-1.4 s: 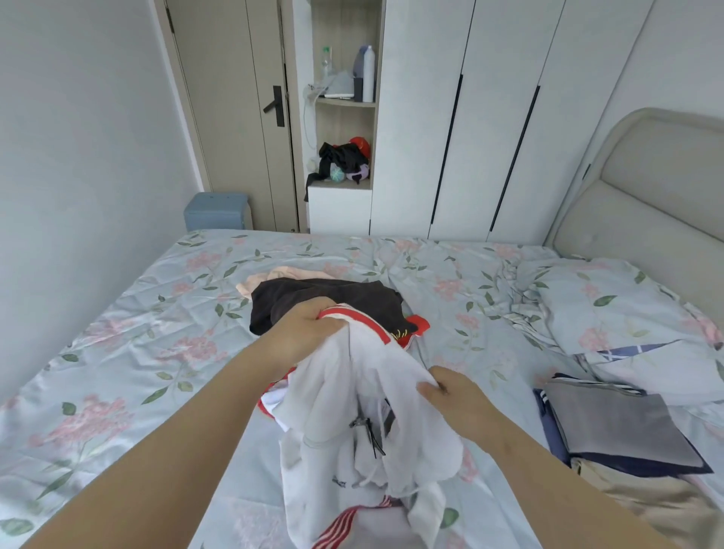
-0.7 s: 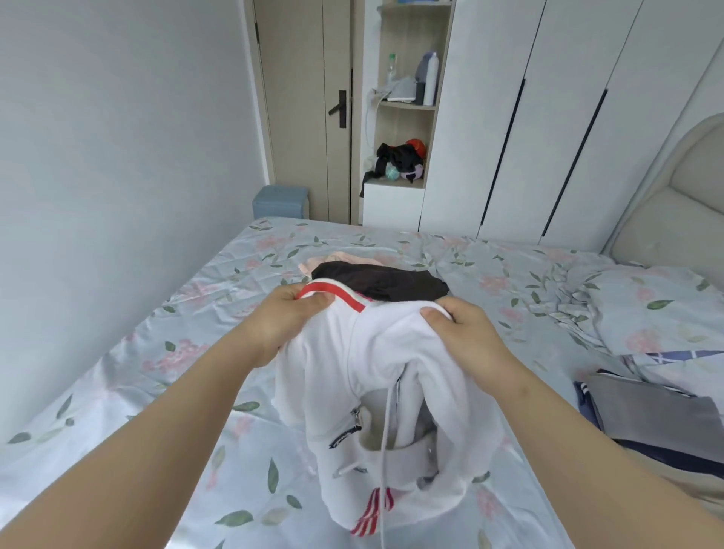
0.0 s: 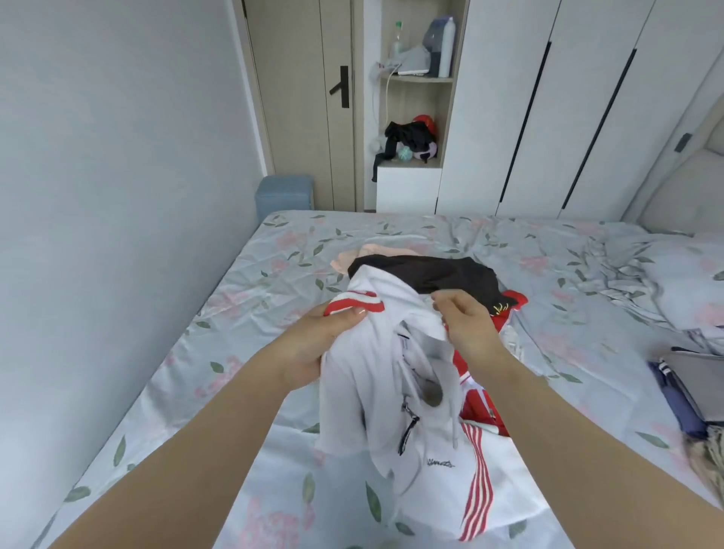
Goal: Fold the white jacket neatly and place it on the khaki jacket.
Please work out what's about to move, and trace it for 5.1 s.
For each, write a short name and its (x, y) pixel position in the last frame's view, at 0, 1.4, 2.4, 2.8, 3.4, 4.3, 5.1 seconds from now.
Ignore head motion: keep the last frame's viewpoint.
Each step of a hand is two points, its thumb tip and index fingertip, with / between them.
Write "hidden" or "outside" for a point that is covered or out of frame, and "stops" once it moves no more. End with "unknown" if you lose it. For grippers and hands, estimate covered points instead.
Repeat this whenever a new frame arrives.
white hooded jacket with red stripes: (402, 396) (390, 328) (452, 455) (500, 447) (491, 448) (399, 467) (408, 419)
left hand: (367, 312)/(382, 306) (301, 213)/(308, 221) (330, 315)/(331, 309) (292, 215)/(298, 198) (313, 220)/(326, 211) (354, 412)/(355, 412) (380, 341)/(383, 339)
right hand: (437, 298)/(427, 300) (461, 241)/(467, 203) (600, 351)/(603, 355) outside (638, 232)/(651, 224) (448, 430)/(459, 432) (461, 354)/(459, 360)

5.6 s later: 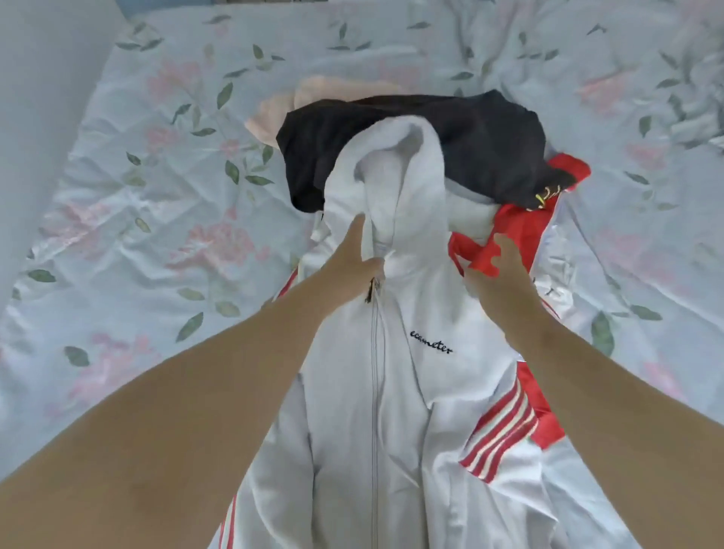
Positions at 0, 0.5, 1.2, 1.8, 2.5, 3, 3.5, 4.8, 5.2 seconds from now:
white hooded jacket with red stripes: (385, 396) (387, 402) (398, 390) (372, 379) (380, 402) (384, 418) (379, 444) (386, 439) (394, 449)
left hand: (382, 256)/(366, 210) (391, 347)/(381, 313) (243, 362)/(241, 347) (189, 297)/(197, 297) (279, 460)/(282, 435) outside/(251, 517) outside outside outside
right hand: (469, 271)/(488, 234) (507, 316)/(504, 311) (360, 369)/(353, 333) (355, 371)/(352, 339) (344, 388)/(351, 344) (345, 548)/(349, 496) outside/(349, 519) outside outside

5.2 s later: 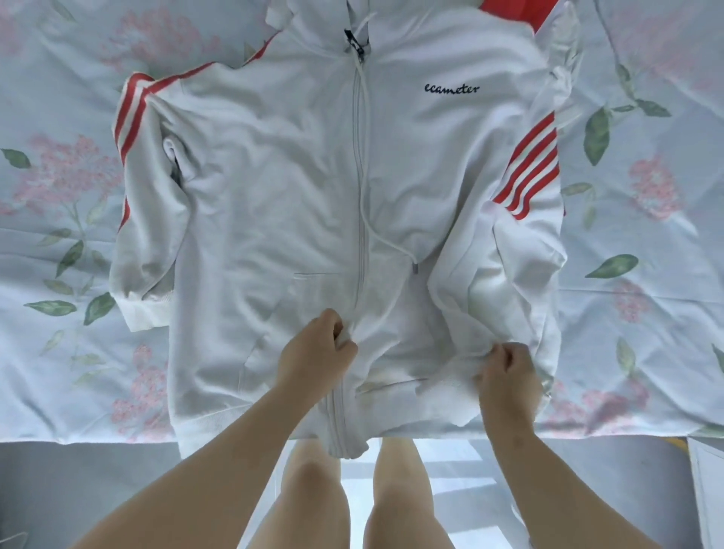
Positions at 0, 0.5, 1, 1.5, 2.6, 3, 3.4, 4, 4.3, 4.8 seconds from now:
white hooded jacket with red stripes: (351, 226) (362, 227) (371, 205) (378, 196) (368, 234) (374, 246) (377, 247) (369, 224) (375, 212) (455, 147)
left hand: (341, 337)/(335, 336) (423, 286)/(419, 252) (451, 202)/(440, 172) (476, 175)/(475, 142) (381, 366)/(370, 326) (383, 374)/(379, 335) (390, 372)/(387, 327) (458, 204)/(455, 154) (490, 191)/(482, 157) (412, 110)/(421, 124)
right hand: (499, 348)/(487, 353) (548, 302)/(562, 282) (607, 206)/(607, 197) (547, 181)/(571, 188) (498, 397)/(506, 403) (572, 425)/(571, 419) (552, 402)/(553, 370) (579, 223)/(572, 226) (633, 192)/(627, 196) (626, 79)/(659, 4)

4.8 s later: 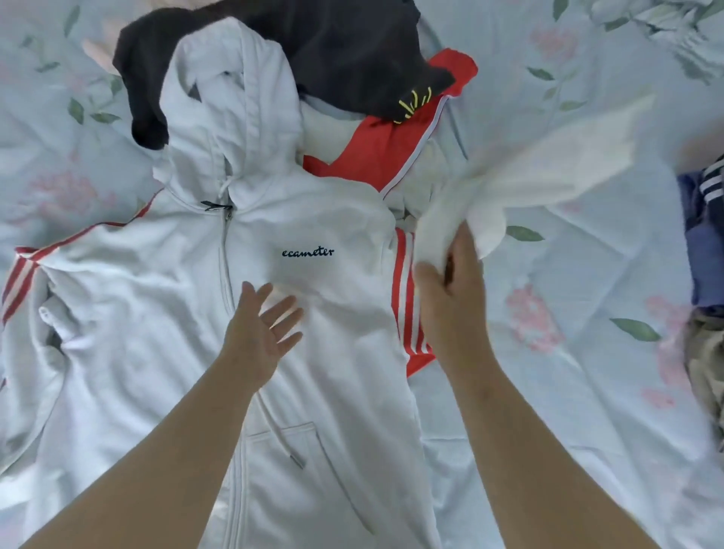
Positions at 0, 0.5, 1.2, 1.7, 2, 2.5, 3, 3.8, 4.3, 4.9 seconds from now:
white hooded jacket with red stripes: (238, 362) (234, 372) (225, 365) (225, 355) (210, 360) (182, 372) (9, 403) outside (109, 354) (222, 327)
left hand: (252, 280)/(279, 280) (210, 307)/(228, 311) (143, 322)/(159, 329) (90, 351)/(90, 341) (13, 379)/outside outside outside outside outside (173, 301)/(175, 298)
right hand: (425, 265)/(436, 202) (363, 334)/(351, 314) (342, 263)/(352, 230) (232, 335)/(227, 300) (172, 371)/(176, 332) (158, 381)/(174, 342) outside outside (260, 281)/(259, 289) (331, 289)/(341, 279)

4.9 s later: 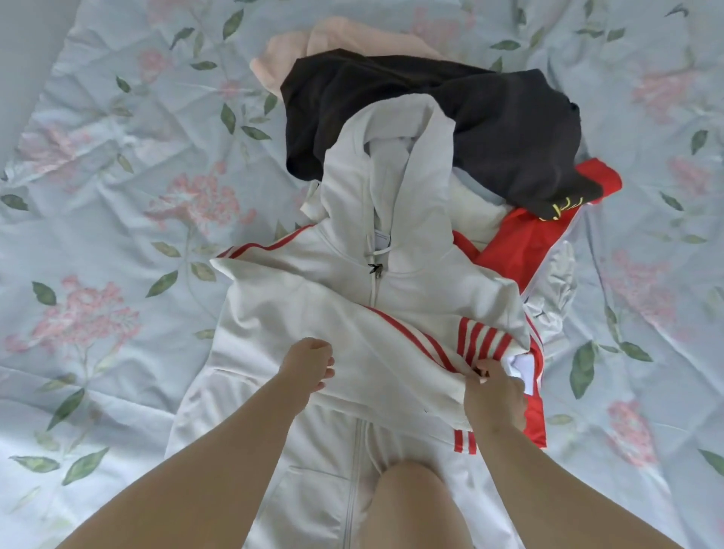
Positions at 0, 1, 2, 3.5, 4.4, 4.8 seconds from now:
white hooded jacket with red stripes: (368, 385) (366, 392) (371, 338) (373, 358) (340, 428) (334, 450)
left hand: (326, 349)/(333, 349) (361, 358)/(352, 338) (352, 248)/(324, 224) (328, 174)/(350, 188) (315, 396)/(297, 377) (292, 455)/(254, 400)
right hand: (474, 373)/(475, 360) (482, 378)/(499, 377) (411, 128)/(452, 104) (437, 219)/(436, 205) (370, 408)/(388, 395) (390, 487)/(407, 472)

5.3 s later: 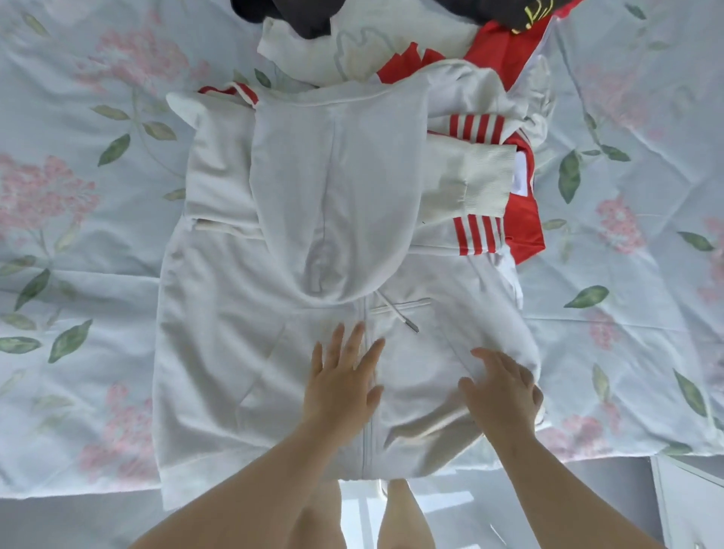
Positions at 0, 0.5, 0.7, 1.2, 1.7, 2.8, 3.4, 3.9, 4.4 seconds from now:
white hooded jacket with red stripes: (351, 283) (357, 290) (361, 290) (366, 285) (336, 267) (343, 232) (367, 155) (362, 182) (364, 229)
left hand: (378, 375)/(380, 328) (409, 451)/(394, 413) (423, 506)/(401, 425) (326, 438)/(344, 395) (318, 362)/(310, 357) (229, 332)/(246, 319) (315, 142)/(277, 58) (275, 283)/(309, 226) (283, 295)/(321, 268)
right hand: (467, 375)/(471, 345) (498, 451)/(474, 433) (499, 415)/(490, 417) (525, 357)/(510, 363) (494, 295)/(487, 291) (491, 231)/(483, 233) (455, 103)/(498, 35) (417, 285)/(399, 219) (441, 290)/(405, 269)

